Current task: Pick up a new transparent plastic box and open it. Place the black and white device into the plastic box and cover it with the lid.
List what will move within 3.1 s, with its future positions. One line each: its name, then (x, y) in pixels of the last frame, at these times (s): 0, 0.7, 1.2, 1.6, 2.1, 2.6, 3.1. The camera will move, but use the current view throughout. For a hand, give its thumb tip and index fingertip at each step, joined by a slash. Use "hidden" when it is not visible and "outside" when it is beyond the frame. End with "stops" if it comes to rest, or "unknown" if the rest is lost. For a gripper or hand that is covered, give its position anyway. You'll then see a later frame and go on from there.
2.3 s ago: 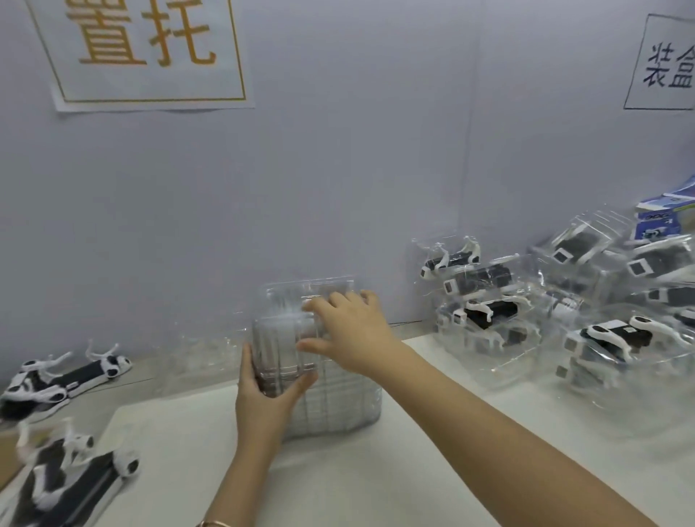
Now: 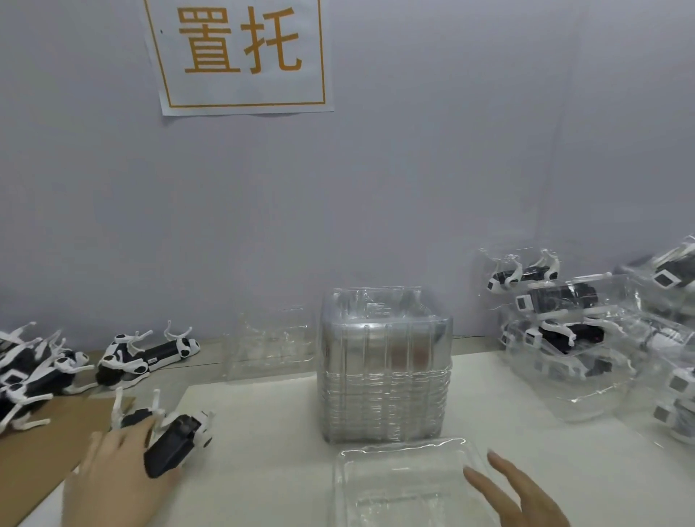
black and white robot dog toy: (176, 443) (427, 393) (493, 425) (452, 441) (403, 489) (395, 511) (393, 520)
clear plastic tray: (407, 489) (407, 489) (374, 519) (408, 515) (389, 524) (384, 519) (391, 523)
left hand: (181, 452)/(153, 412) (415, 463)/(404, 367) outside/(359, 491) outside (357, 490)/(344, 443) outside/(337, 475) outside/(322, 444)
right hand: (500, 489)/(471, 457) (394, 401)/(405, 366) (477, 422)/(475, 399) (444, 451)/(446, 395) (395, 502)/(368, 438) (397, 504)/(357, 466) outside/(361, 478)

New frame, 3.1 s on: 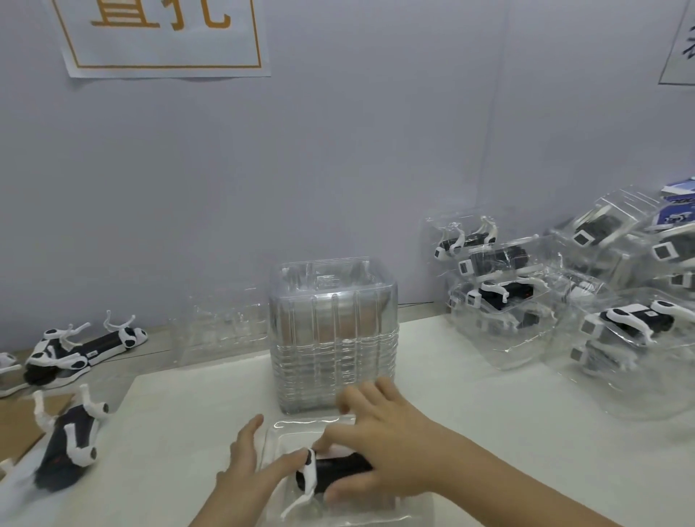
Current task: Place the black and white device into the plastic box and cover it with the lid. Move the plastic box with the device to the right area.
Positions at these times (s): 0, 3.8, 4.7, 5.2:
black and white robot dog toy: (339, 471) (473, 345) (615, 286) (615, 286)
clear plastic tray: (342, 476) (471, 361) (610, 297) (610, 297)
left hand: (294, 488)/(276, 415) (497, 406)/(429, 329) (585, 299)/(561, 350) (648, 266)/(586, 336)
right hand: (321, 483)/(314, 440) (628, 346)/(572, 329) outside outside

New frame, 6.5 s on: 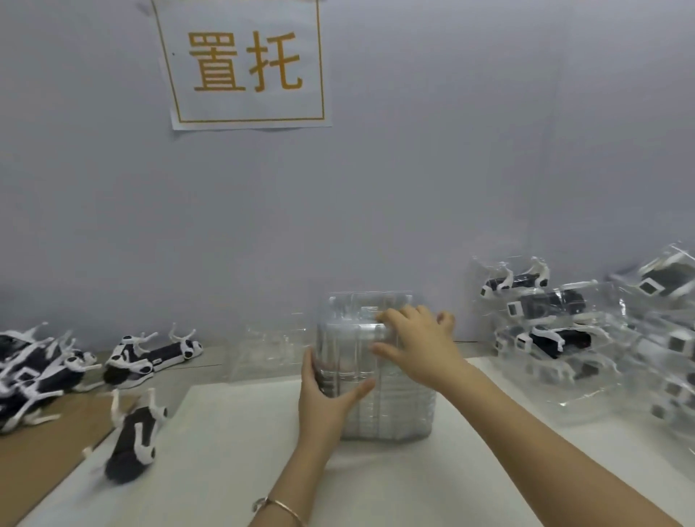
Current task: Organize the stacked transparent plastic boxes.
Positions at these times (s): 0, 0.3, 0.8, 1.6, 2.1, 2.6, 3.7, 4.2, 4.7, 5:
black and white robot dog toy: (134, 442) (134, 442) (134, 442) (134, 442) (165, 408) (203, 368) (447, 423) (406, 473) (391, 492) (361, 507)
clear plastic tray: (375, 322) (373, 322) (371, 321) (374, 287) (363, 378) (346, 509) outside outside outside outside
left hand: (381, 385)/(313, 342) (375, 375)/(314, 346) (385, 375)/(310, 333) (372, 365)/(312, 336) unknown
right hand: (366, 338)/(372, 311) (366, 328)/(370, 316) (352, 338)/(366, 312) (370, 277)/(386, 270) unknown

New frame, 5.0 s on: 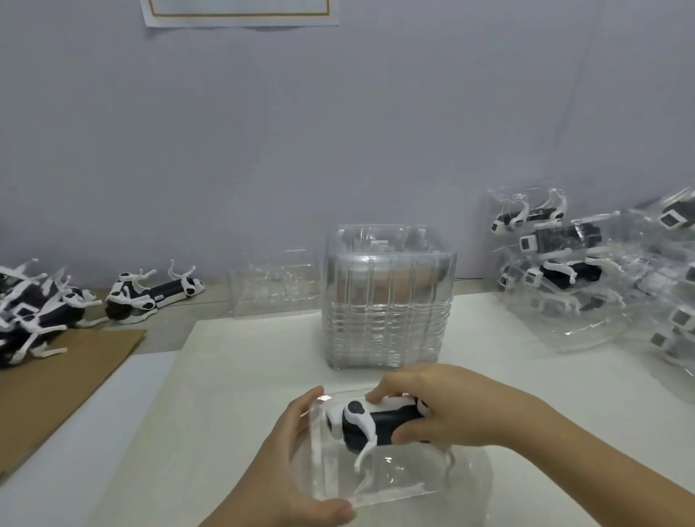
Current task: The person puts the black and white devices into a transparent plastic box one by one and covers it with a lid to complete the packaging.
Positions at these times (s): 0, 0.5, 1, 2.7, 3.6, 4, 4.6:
black and white robot dog toy: (380, 424) (397, 437) (395, 364) (409, 324) (430, 352) (490, 405) (627, 373)
clear plastic tray: (382, 448) (395, 442) (396, 378) (410, 338) (427, 363) (494, 421) (632, 390)
left hand: (355, 516)/(328, 385) (350, 473)/(326, 383) (374, 364)/(326, 310) (306, 314)/(307, 269) unknown
right hand: (388, 433)/(361, 393) (406, 394)/(402, 343) (437, 367)/(447, 291) (444, 336)/(443, 303) (494, 342)/(495, 287) (566, 369)/(562, 345) outside

